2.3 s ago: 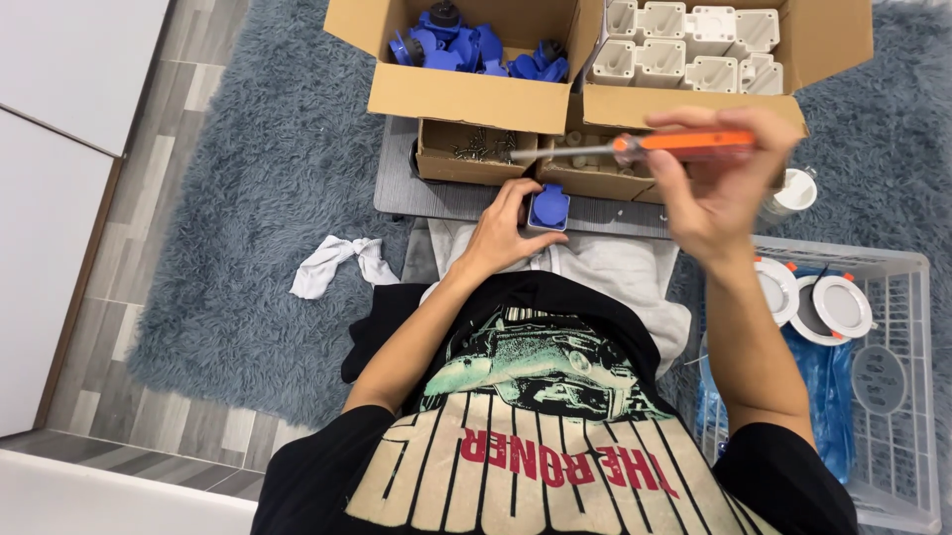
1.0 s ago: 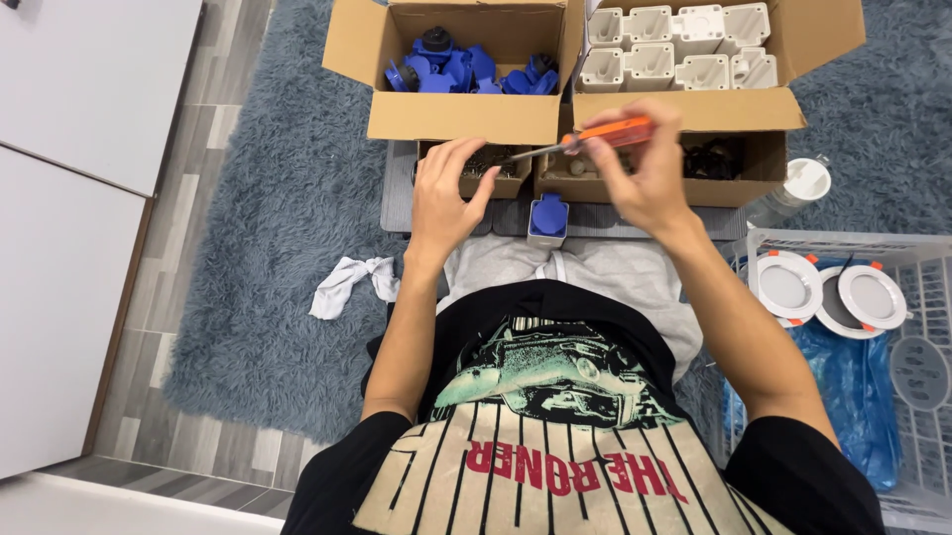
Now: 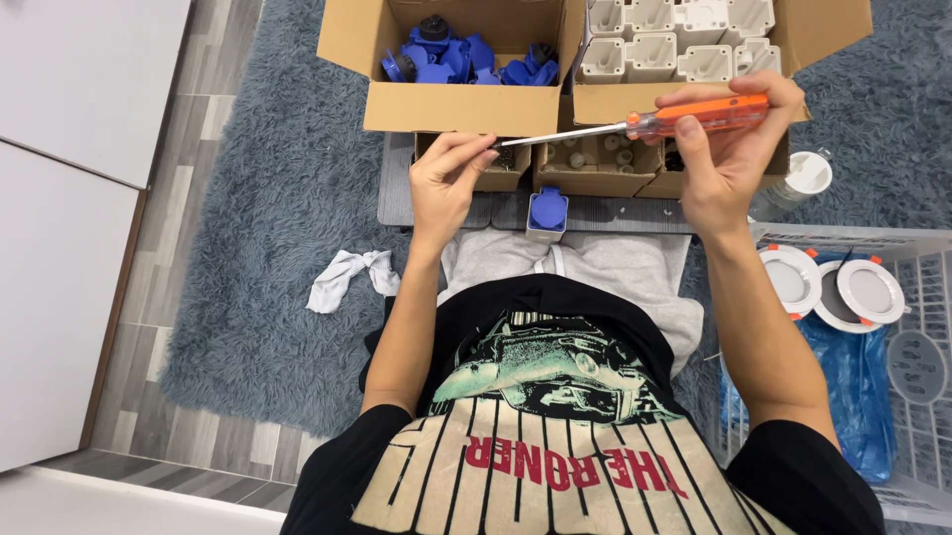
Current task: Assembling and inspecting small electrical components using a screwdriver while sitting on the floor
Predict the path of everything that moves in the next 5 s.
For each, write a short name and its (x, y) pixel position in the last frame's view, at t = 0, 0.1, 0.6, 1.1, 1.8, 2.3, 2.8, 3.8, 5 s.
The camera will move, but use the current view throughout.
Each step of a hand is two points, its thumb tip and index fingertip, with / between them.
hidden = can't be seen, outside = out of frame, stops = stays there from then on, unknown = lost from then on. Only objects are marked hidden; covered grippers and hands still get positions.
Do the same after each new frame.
orange-handled screwdriver: (640, 125) (645, 129) (652, 141) (653, 126) (599, 130) (586, 132) (577, 141) (584, 144) (589, 140)
small metal screw: (497, 144) (500, 150) (523, 177) (539, 183) (563, 192) (562, 193) (559, 195) hidden hidden
left hand: (495, 157)/(494, 139) (496, 161)/(499, 143) (516, 188)/(523, 171) (555, 231)/(544, 187) (559, 236)/(544, 193) stops
right hand: (682, 115)/(737, 90) (686, 118)/(743, 93) (680, 133)/(756, 74) (669, 118)/(727, 45) (607, 120)/(609, 96) (557, 115)/(577, 53) (569, 138)/(569, 78) (553, 120)/(572, 78) (570, 121)/(590, 78)

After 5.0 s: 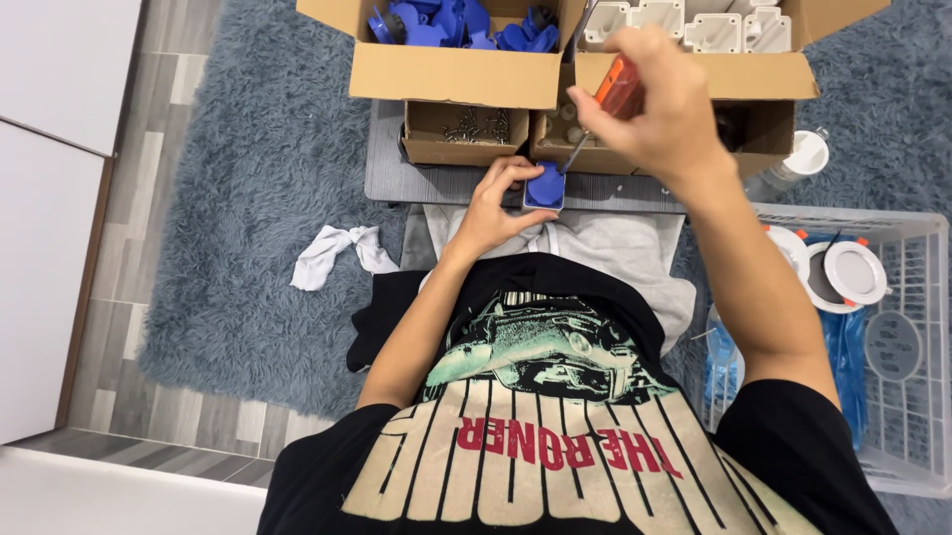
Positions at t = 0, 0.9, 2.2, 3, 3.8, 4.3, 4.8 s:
orange-handled screwdriver: (598, 113) (574, 111) (619, 112) (648, 105) (657, 117) (655, 123) (659, 100)
small metal screw: hidden hidden (491, 123) (500, 114) (500, 124) (506, 135) (577, 165)
left hand: (554, 219)/(542, 173) (549, 219)/(538, 167) (488, 131)/(492, 114) (486, 124)/(490, 114) (484, 131)/(483, 119) (497, 138)/(494, 134) (557, 206)/(550, 171)
right hand: (578, 92)/(603, 44) (596, 109)/(629, 72) (659, 109)/(707, 84) (699, 96)/(749, 75) (713, 115)/(765, 94) (703, 117)/(780, 83) (677, 77)/(694, 55)

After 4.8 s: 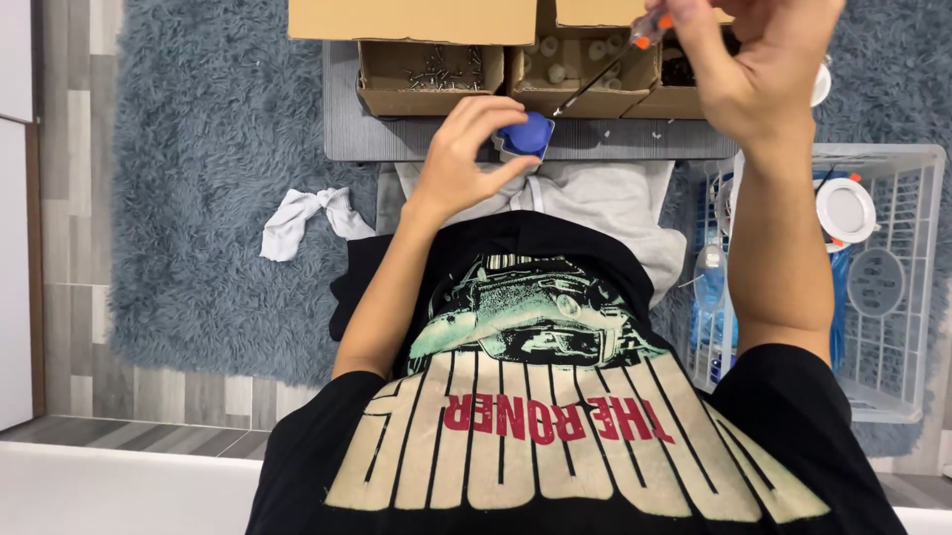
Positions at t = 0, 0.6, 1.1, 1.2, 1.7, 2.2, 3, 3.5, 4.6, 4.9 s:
orange-handled screwdriver: (649, 30) (587, 42) (585, 34) (583, 35) (586, 35) (580, 47) (570, 54) stops
right hand: outside (611, 31)/outside (542, 18)/outside (575, 19)/outside (553, 11)/outside (580, 56)/outside (586, 66)/outside (555, 36)/outside (580, 70)/outside (545, 39)/outside

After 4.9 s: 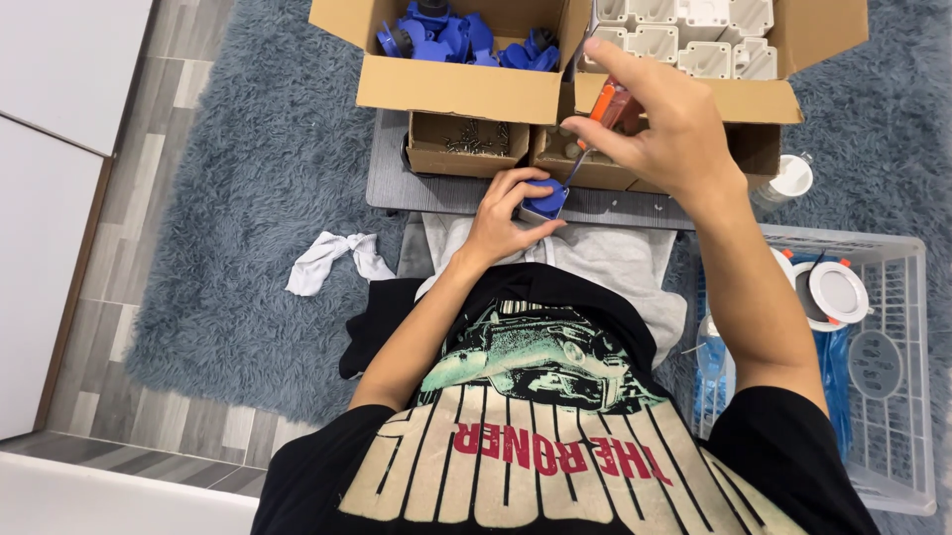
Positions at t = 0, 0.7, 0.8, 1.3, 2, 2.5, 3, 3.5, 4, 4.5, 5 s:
orange-handled screwdriver: (593, 131) (600, 133) (600, 133) (602, 133) (597, 135) (597, 120) (549, 140) (573, 132) (611, 130) (617, 133) (622, 137)
left hand: (559, 223)/(549, 195) (558, 222)/(548, 194) (558, 223)/(548, 194) (557, 224)/(547, 194) (558, 224)/(547, 195) (551, 226)/(546, 193) (551, 225)/(538, 190) (545, 211)/(525, 180) (491, 144)/(489, 122) (488, 143)/(493, 135) (495, 153)/(498, 148)
right hand: (571, 121)/(591, 46) (583, 101)/(597, 56) (583, 108)/(593, 54) (580, 117)/(609, 65) (586, 127)/(616, 68) (623, 114)/(665, 80) (554, 143)/(580, 120) (593, 132)/(625, 107) (665, 123)/(704, 104) (672, 124)/(708, 107) (666, 133)/(711, 110)

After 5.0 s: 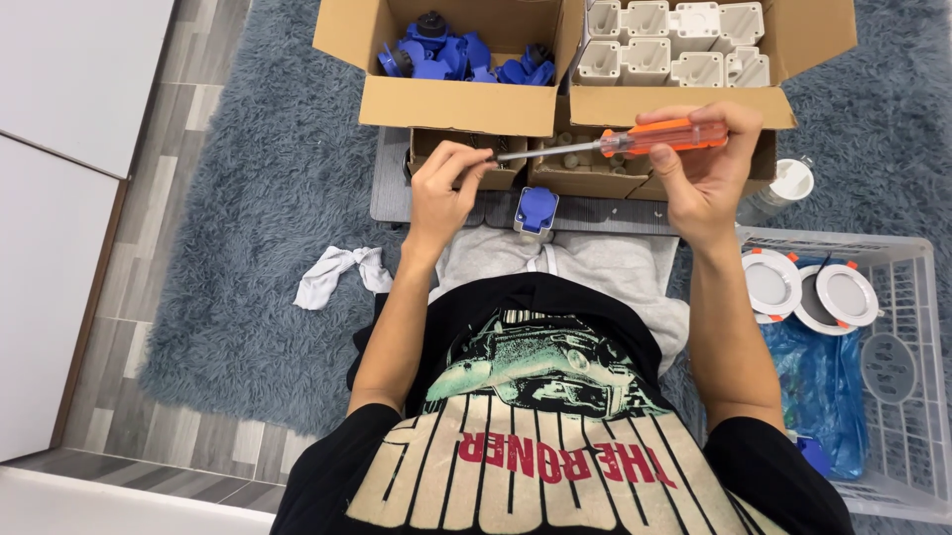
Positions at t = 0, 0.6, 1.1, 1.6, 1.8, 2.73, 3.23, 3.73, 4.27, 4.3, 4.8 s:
orange-handled screwdriver: (613, 143) (638, 143) (633, 129) (623, 123) (619, 123) (591, 132) stops
small metal screw: (492, 158) (545, 209) (558, 191) (552, 187) (553, 187) (552, 191) (555, 192) (558, 194) (560, 192) stops
left hand: (491, 161)/(493, 156) (547, 226)/(538, 193) stops
right hand: (655, 138)/(698, 115) (664, 124)/(729, 59) (654, 109)/(705, 42) (639, 101)/(682, 38) (629, 104)/(671, 40) (593, 122)/(609, 60) (603, 116)/(630, 51) (606, 116)/(634, 52) (605, 118)/(623, 73) (605, 117)/(621, 76) (606, 115)/(607, 101)

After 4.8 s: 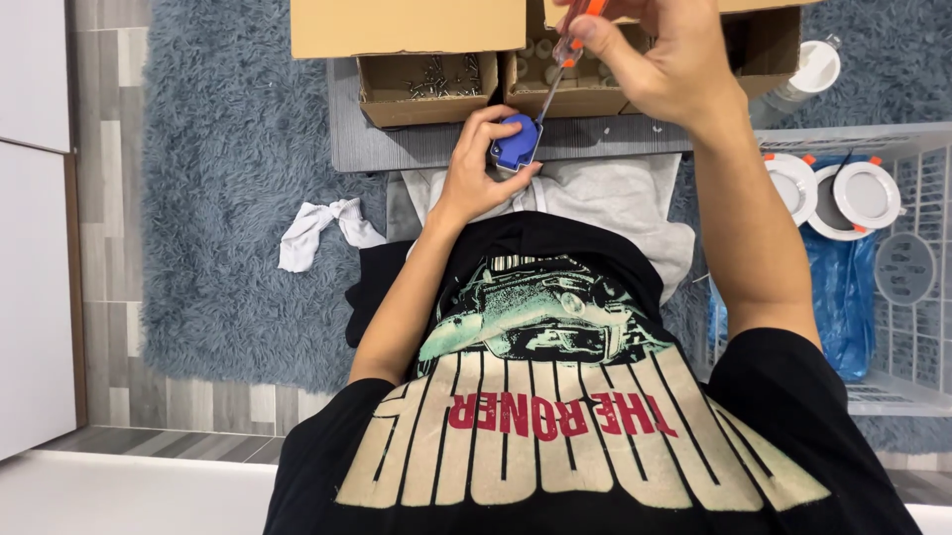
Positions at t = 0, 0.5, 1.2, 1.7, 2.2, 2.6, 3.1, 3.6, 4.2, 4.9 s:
orange-handled screwdriver: (570, 49) (629, 26) (634, 57) (634, 66) (633, 72) (630, 76) (625, 48) (590, 44) (560, 44) (559, 56)
small metal screw: (537, 123) (537, 121) (521, 141) (512, 147) (515, 146) (518, 151) (545, 138) (539, 129) (533, 133) hidden
left hand: (535, 167)/(517, 129) (541, 168)/(513, 123) (520, 156)/(516, 135) (523, 165)/(512, 144) (511, 159)/(506, 143) (520, 166)/(513, 151) (547, 184)/(520, 127) (535, 172)/(519, 127) stops
right hand: (580, 23)/(580, 4) outside (695, 12)/outside (694, 28)/outside (697, 40)/outside (682, 54)/outside (649, 21)/outside (601, 14)/outside (532, 24)/outside (525, 38)/outside

